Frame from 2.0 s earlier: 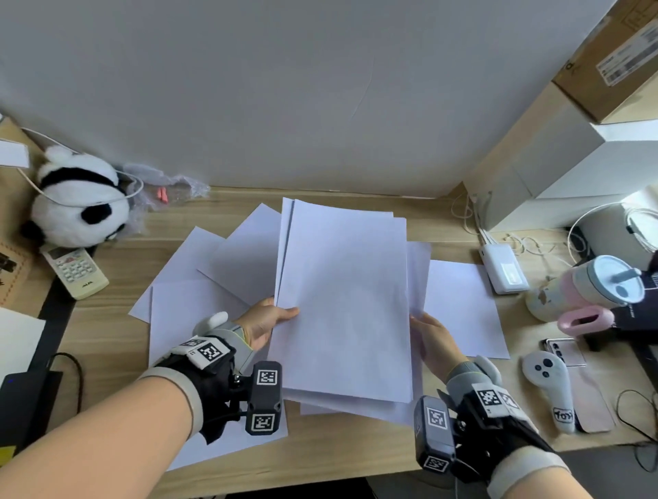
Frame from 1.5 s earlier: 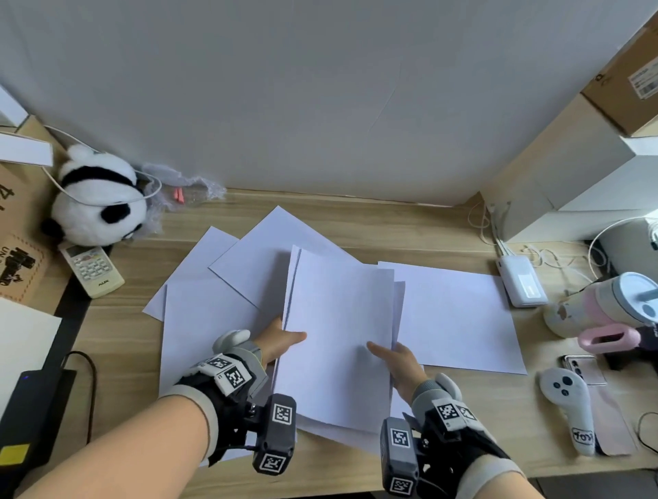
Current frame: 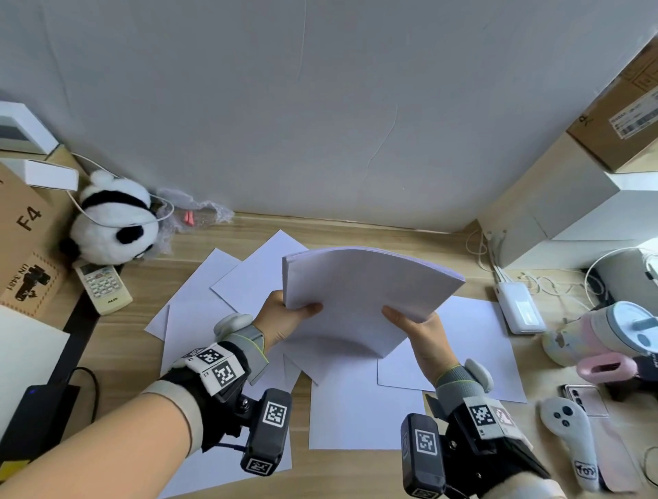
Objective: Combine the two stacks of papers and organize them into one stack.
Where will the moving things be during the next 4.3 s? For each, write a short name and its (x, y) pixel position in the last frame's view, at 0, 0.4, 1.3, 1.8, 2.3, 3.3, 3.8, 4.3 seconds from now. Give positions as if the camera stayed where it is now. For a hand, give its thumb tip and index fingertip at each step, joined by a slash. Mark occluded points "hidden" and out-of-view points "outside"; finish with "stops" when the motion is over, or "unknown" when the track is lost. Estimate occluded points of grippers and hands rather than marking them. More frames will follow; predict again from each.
stack of white paper: (358, 298) (353, 308) (355, 351) (288, 372) (258, 383) (317, 295) (320, 293) (317, 287)
white paper sheet: (261, 274) (261, 274) (262, 301) (210, 371) hidden hidden hidden hidden
white paper sheet: (195, 334) (195, 334) (195, 334) (167, 341) (178, 342) hidden hidden hidden
left hand: (320, 306)/(317, 299) (306, 297)/(307, 306) (244, 339)/(251, 345) (180, 374)/(176, 375) (217, 358)/(192, 372) (281, 314)/(276, 295) (277, 307)/(275, 296) (280, 304)/(275, 286)
right hand: (384, 310)/(387, 293) (392, 316)/(384, 308) (390, 351)/(384, 347) (330, 360)/(325, 356) (298, 366)/(299, 360) (348, 311)/(352, 293) (356, 288)/(364, 262) (354, 306)/(356, 284)

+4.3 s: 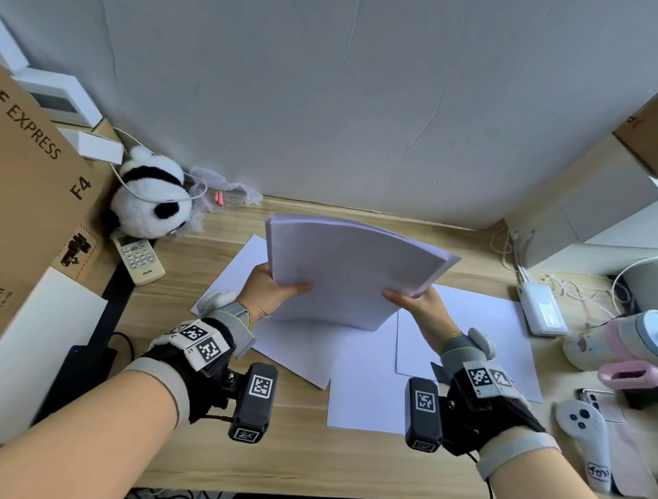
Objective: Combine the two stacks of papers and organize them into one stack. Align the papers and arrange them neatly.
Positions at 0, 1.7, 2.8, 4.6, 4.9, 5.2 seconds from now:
stack of white paper: (347, 273) (357, 349) (315, 340) (332, 330) (335, 326) (368, 328)
white paper sheet: (288, 334) (270, 292) hidden hidden hidden hidden
white paper sheet: (481, 331) (481, 331) (481, 331) (468, 334) (475, 345) (480, 345)
left hand: (311, 286)/(306, 269) (255, 323)/(249, 312) (278, 341)/(276, 332) (298, 330)/(279, 322) (298, 330)/(275, 324) (330, 330)/(309, 324)
right hand: (382, 294)/(385, 273) (395, 337)/(390, 334) (346, 330)/(347, 329) (417, 341)/(417, 347) (450, 370)/(463, 382) unknown

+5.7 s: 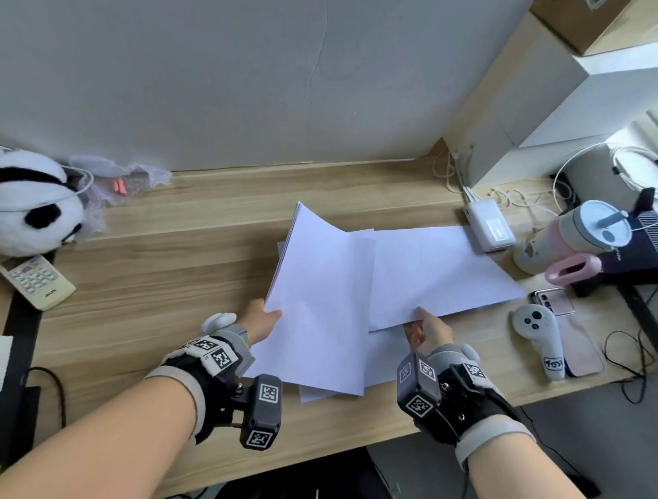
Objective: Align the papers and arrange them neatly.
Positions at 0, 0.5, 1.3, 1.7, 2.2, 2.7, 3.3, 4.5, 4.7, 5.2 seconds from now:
stack of white paper: (319, 307) (245, 273) (266, 308) (266, 326) (269, 319) (265, 319) (282, 324) (295, 235) (287, 228) (285, 247)
white paper sheet: (383, 355) (383, 355) (321, 275) (291, 237) (333, 274) (295, 301) hidden hidden hidden hidden
white paper sheet: (434, 276) (395, 260) (351, 325) (346, 326) (409, 245) (353, 256) (290, 333) hidden hidden hidden
left hand: (277, 308)/(261, 304) (215, 303)/(198, 307) (229, 333)/(201, 334) (228, 344)/(200, 345) (232, 343)/(216, 340) (236, 341)/(237, 338) (242, 334)/(241, 330) (253, 278)/(244, 281) (251, 271)/(246, 260) (249, 270)/(238, 263)
right hand: (414, 312)/(418, 317) (408, 304)/(401, 314) (374, 325)/(379, 317) (354, 322)/(353, 316) (438, 267)/(441, 248) (381, 266)/(375, 254) (333, 297)/(327, 312) (318, 249)/(324, 247) (316, 239)/(319, 232) (317, 250)/(322, 241)

